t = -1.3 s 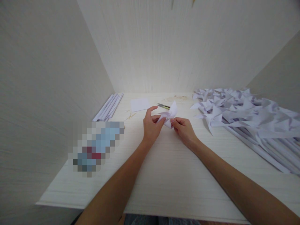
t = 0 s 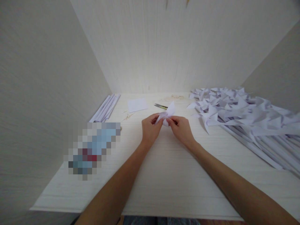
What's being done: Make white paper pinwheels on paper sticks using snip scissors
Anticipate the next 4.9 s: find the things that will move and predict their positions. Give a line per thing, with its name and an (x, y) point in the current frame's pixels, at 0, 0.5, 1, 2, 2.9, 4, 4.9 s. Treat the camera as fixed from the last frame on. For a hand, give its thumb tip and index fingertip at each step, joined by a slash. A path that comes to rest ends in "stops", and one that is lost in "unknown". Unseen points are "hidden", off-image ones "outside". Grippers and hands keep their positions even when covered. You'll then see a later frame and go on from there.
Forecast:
left hand: (164, 119)/(165, 115) (164, 120)/(167, 116) (165, 119)/(167, 116) (163, 117)/(165, 122) (166, 120)/(167, 120) stops

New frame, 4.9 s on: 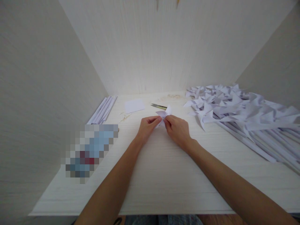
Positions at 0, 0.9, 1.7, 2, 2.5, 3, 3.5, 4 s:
white paper pinwheel head: (164, 115) (161, 114) (161, 119) (163, 118) (166, 117) (169, 115) (169, 113) (171, 115)
rolled white paper stick: hidden hidden hidden hidden hidden hidden (102, 110) (139, 135)
left hand: (162, 119)/(164, 119) (159, 116)/(159, 115) (159, 116)/(159, 119) (162, 117)/(161, 120) (161, 115)/(164, 120) (132, 99)/(133, 100) (119, 100)/(116, 98) (145, 118)/(145, 106)
right hand: (165, 120)/(165, 124) (176, 112)/(174, 116) (164, 120)/(162, 117) (161, 122)/(160, 118) (161, 120)/(161, 113) (166, 115)/(166, 114) (165, 114)/(165, 113) (171, 114)/(172, 114)

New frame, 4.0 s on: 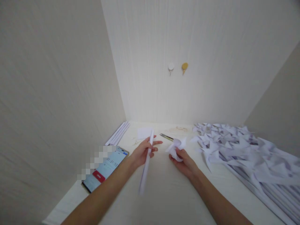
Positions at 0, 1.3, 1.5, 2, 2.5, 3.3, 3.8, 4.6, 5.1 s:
white paper pinwheel head: (176, 149) (170, 155) (168, 156) (165, 156) (164, 155) (144, 140) (199, 126) (299, 167) (264, 119)
rolled white paper stick: (147, 162) (145, 186) (145, 187) (143, 188) (145, 190) (162, 171) (234, 169) outside outside
left hand: (154, 147)/(156, 137) (161, 152)/(166, 154) (161, 152)/(165, 157) (162, 153)/(165, 161) (162, 154)/(166, 156) (150, 145)/(148, 144) (155, 148)/(154, 145) (158, 151)/(157, 150) (159, 152)/(158, 150)

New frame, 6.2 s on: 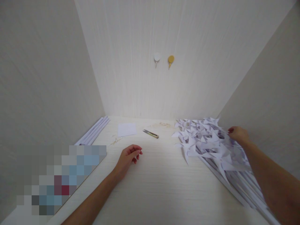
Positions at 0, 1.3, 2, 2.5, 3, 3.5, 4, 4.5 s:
square white paper sheet: (127, 129) (127, 129) (127, 129) (127, 129) (128, 130) (129, 130) (129, 131) (140, 126)
left hand: (142, 151)/(141, 150) (134, 133)/(133, 131) (135, 133)/(133, 132) (132, 129)/(132, 132) (134, 130)/(134, 131) (134, 130)/(134, 132) (136, 130)/(132, 133) (141, 125)/(142, 125)
right hand: (230, 133)/(230, 132) (148, 144)/(145, 145) (147, 144)/(144, 144) (147, 145)/(143, 145) (146, 145)/(143, 145) (146, 145)/(143, 145) (147, 146)/(144, 146) (150, 142)/(146, 143)

